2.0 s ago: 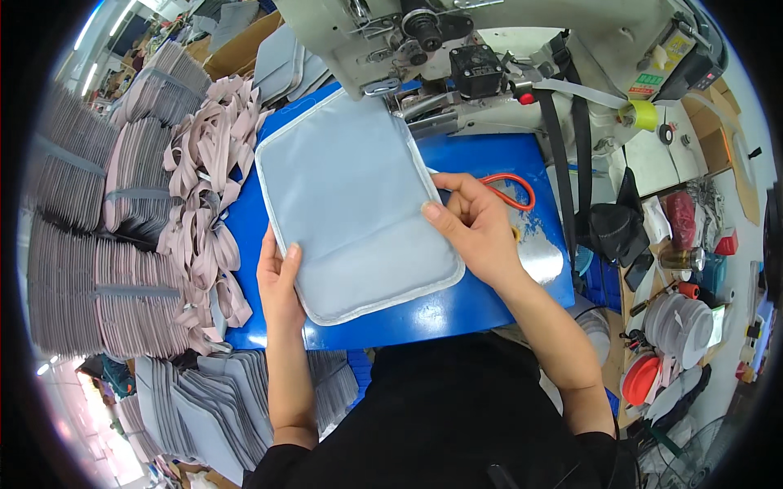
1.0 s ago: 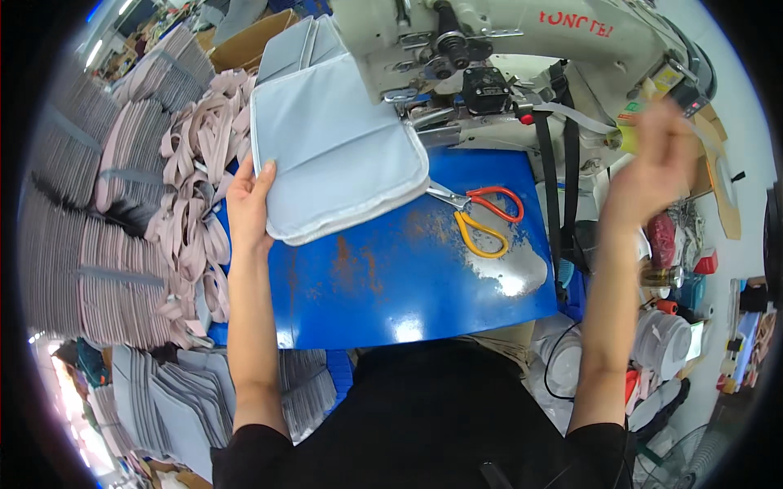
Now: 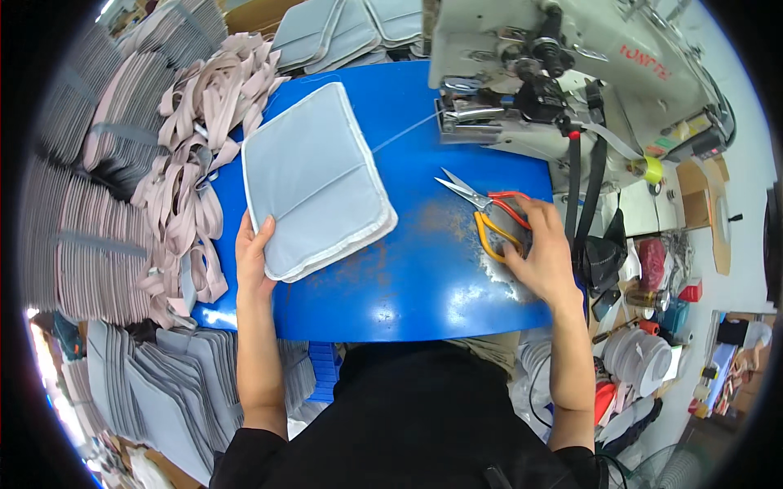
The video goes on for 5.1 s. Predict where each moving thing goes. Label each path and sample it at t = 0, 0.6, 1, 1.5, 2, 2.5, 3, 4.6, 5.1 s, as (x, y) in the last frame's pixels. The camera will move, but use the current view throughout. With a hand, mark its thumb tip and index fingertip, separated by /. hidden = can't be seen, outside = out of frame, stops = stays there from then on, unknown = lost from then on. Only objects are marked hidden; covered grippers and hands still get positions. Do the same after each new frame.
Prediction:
gray fabric panel with bound edges: (314, 183) (323, 178) (347, 71) (336, 9) stops
red and yellow scissors: (487, 209) (430, 195) (466, 204) (471, 201) (459, 200) stops
pink zipper loop: hidden hidden hidden hidden (131, 209) (169, 196) (69, 213) hidden (402, 239)
gray fabric panel with mesh pocket: hidden hidden hidden hidden hidden hidden hidden (308, 290) (374, 301)
left hand: (273, 217)/(268, 198) (276, 205)/(264, 187) (308, 74)/(295, 62) (281, 148)/(280, 138) (97, 178)/(100, 180) (178, 198)/(161, 191) unknown
right hand: (519, 234)/(528, 194) (415, 220)/(432, 176) (452, 224)/(463, 193) (475, 221)/(475, 186) (469, 216)/(469, 186) (456, 248)/(456, 221) (411, 246)/(407, 215) (371, 230)/(351, 243) (403, 275)/(408, 263)

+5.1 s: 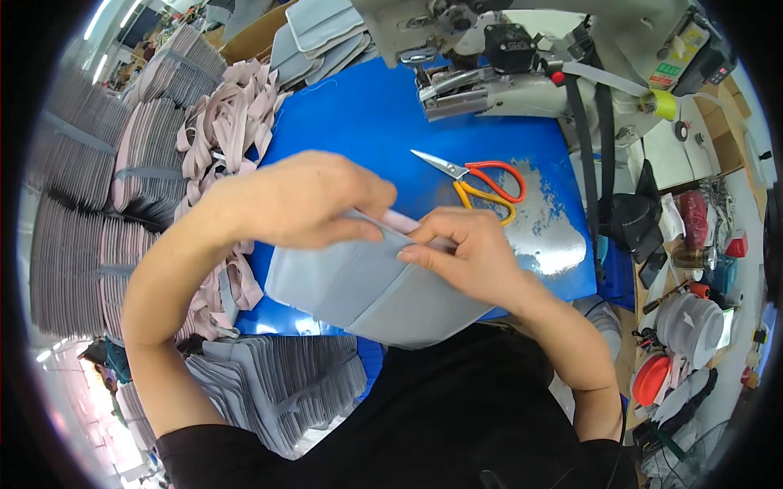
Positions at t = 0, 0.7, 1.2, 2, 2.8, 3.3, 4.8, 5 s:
pink zipper loop: (400, 222) (362, 217) (363, 227) (385, 152) hidden hidden (427, 166) (440, 177)
gray fabric panel with mesh pocket: (379, 287) (360, 279) (352, 280) (353, 225) (382, 180) (392, 166) (315, 82) (320, 145)
left hand: (367, 239)/(360, 218) (320, 217)/(305, 210) (314, 217)/(297, 213) (348, 119)/(333, 119) (388, 64)/(397, 46) (390, 191)/(397, 129) (364, 131)/(403, 102) (411, 146)/(424, 109)
right hand: (410, 259)/(414, 247) (412, 260)/(404, 225) (409, 265)/(414, 256) (407, 198)/(399, 194) (433, 118)/(424, 121) (442, 114)/(434, 123) (430, 123)/(423, 121) (433, 121)/(424, 118)

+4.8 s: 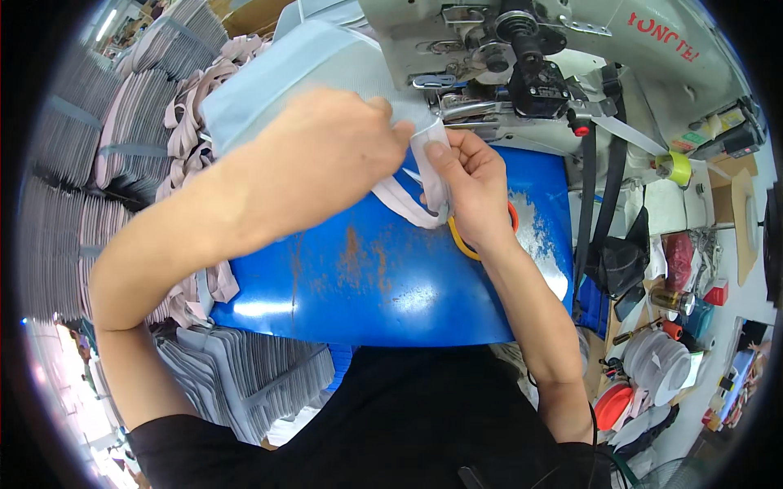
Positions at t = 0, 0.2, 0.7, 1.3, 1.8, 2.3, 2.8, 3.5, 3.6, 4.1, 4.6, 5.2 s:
pink zipper loop: (422, 196) (434, 210) (437, 193) (456, 239) (430, 208) (419, 184) (438, 191) (465, 200) (461, 193) (403, 214) (390, 205) hidden
gray fabric panel with mesh pocket: (312, 86) (309, 158) (378, 173) (353, 180) (343, 119) (337, 86) (374, 220) (376, 205) (376, 193) (366, 127) (361, 102) (389, 218)
left hand: (359, 153)/(407, 123) (408, 176)/(428, 134) (358, 254)/(394, 197) (351, 263)/(414, 230) (344, 187)/(413, 161) (351, 142)/(401, 116) (424, 181)/(426, 163) (366, 323)/(433, 293) (360, 303)/(426, 269) (356, 188)/(422, 161) (364, 137)/(409, 113) (445, 165)/(444, 128)
right hand: (433, 146)/(424, 141) (435, 145)/(426, 138) (451, 221)/(436, 188) (461, 252)/(441, 240) (439, 176)/(423, 162) (432, 141)/(419, 140) (431, 150)/(421, 141) (451, 204)/(435, 182) (450, 202)/(435, 178) (439, 162)/(427, 144) (435, 146)/(429, 135) (433, 163)/(429, 140)

